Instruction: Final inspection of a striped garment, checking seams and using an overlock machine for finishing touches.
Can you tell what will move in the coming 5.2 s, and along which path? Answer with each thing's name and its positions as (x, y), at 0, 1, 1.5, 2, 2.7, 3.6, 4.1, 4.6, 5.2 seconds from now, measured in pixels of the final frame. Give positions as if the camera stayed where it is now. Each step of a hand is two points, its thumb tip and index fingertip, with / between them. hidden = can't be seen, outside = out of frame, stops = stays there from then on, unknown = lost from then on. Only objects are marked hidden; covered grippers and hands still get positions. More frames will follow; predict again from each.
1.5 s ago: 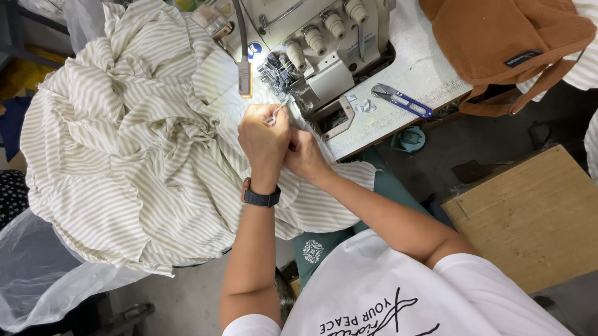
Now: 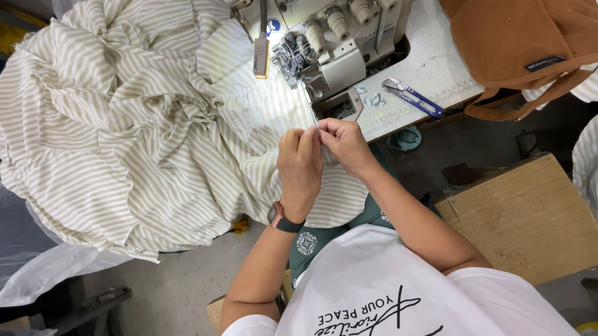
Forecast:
left hand: (312, 134)/(314, 131) (299, 112)/(303, 98) (295, 110)/(300, 94) (296, 111)/(300, 93) (246, 144)/(245, 141) (310, 142)/(301, 121) (306, 136)/(302, 131) (257, 111)/(256, 115) (295, 104)/(297, 90)
right hand: (316, 131)/(309, 131) (314, 122)/(309, 125) (312, 109)/(307, 113) (311, 109)/(312, 113) (313, 109)/(317, 118) (311, 106)/(315, 117) (310, 107)/(317, 117) stops

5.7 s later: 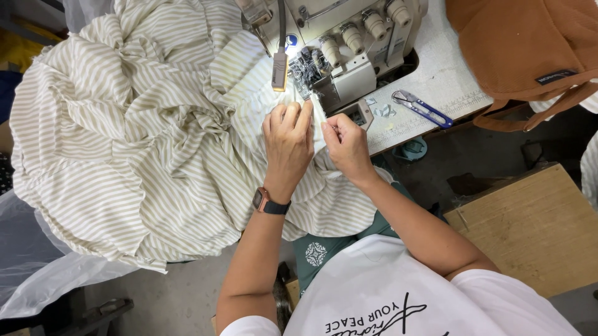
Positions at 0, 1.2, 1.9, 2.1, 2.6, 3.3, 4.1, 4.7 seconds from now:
beige and white striped garment: (189, 140) (187, 142) (184, 144) (182, 149) (185, 151) (185, 150) (184, 147) (175, 154)
left hand: (309, 117)/(310, 103) (303, 113)/(302, 103) (305, 165)/(270, 150) (310, 187)/(291, 163) (281, 160)/(266, 146) (225, 153)/(218, 141) (303, 127)/(312, 116) (273, 96)/(264, 80)
right hand: (324, 124)/(325, 127) (322, 118)/(327, 119) (320, 151)/(318, 146) (320, 128)/(315, 139) (308, 127)/(303, 133) (310, 124)/(316, 133) (317, 124)/(324, 139) (317, 124)/(333, 140)

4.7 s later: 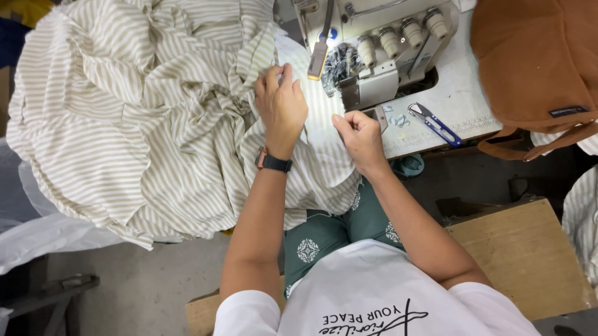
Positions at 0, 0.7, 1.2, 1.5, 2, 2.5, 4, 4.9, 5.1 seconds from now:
beige and white striped garment: (192, 123) (188, 121) (179, 121) (177, 114) (179, 114) (180, 107) (193, 98) stops
left hand: (296, 84)/(289, 67) (285, 81)/(300, 54) (309, 58)/(305, 47) (297, 65)/(299, 61) (312, 72)/(313, 69) (306, 69)/(309, 66) (307, 70)/(310, 67) (306, 73)/(309, 68) (306, 78)/(306, 69)
right hand: (336, 118)/(350, 135) (334, 118)/(346, 134) (334, 118)/(347, 135) (334, 117)/(345, 133) (338, 116)/(341, 129) stops

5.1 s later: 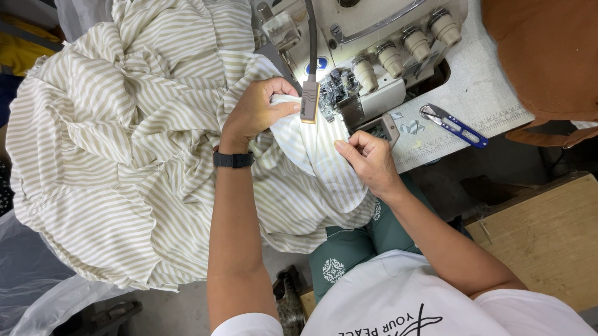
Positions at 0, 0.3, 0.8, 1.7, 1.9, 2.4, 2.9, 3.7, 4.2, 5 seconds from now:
beige and white striped garment: (187, 152) (187, 153) (188, 152) (188, 152) (188, 153) (185, 157) (193, 169) (204, 183) (200, 182) (199, 187)
left hand: (301, 107)/(299, 95) (303, 99)/(304, 93) (304, 96)/(305, 91) (299, 95)/(304, 92) (299, 95)/(305, 94) (299, 90)/(302, 93) (270, 150)/(268, 151) (272, 160)/(276, 162) (259, 160)/(264, 163) (253, 163)/(258, 167)
right hand: (338, 140)/(345, 153) (338, 140)/(345, 153) (338, 139)/(346, 151) (339, 139)/(345, 151) (339, 139)/(345, 151) (338, 143)/(354, 158) (354, 198)/(344, 191) (354, 211)/(368, 213) (335, 155)/(328, 158) (352, 149)/(352, 148)

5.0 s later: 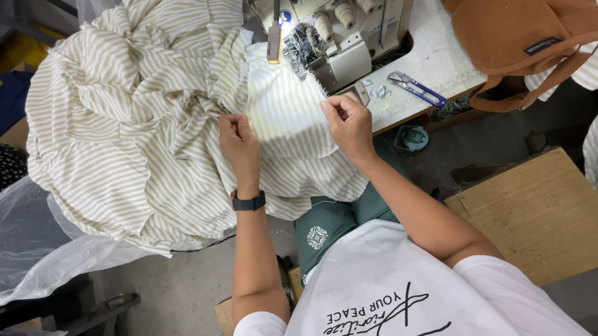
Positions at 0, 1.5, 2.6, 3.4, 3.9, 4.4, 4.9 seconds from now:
left hand: (238, 118)/(243, 123) (304, 110)/(310, 94) (260, 105)/(265, 101) (262, 96)/(267, 97) (254, 113)/(232, 89) (249, 100)/(249, 98) (271, 112)/(270, 114)

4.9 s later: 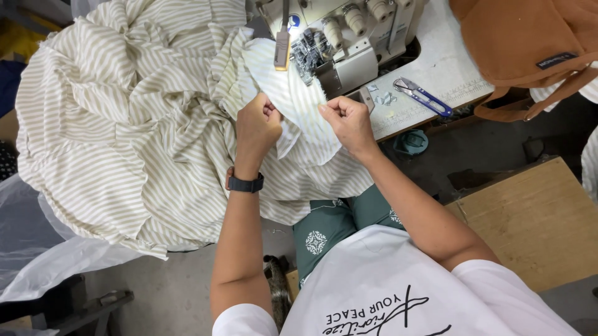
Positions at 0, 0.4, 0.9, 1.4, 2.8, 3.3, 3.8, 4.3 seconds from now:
left hand: (274, 115)/(273, 117) (269, 123)/(269, 128) (276, 113)/(279, 98) (307, 124)/(320, 105) (305, 115)/(314, 98) (303, 108)/(310, 93) (300, 103)/(308, 90) (300, 102)/(307, 91)
right hand: (320, 107)/(322, 110) (323, 105)/(323, 110) (324, 106)/(323, 114) (325, 113)/(324, 118) (323, 113)/(326, 127) (322, 108)/(324, 120) (322, 103)/(324, 116) (322, 100)/(327, 117)

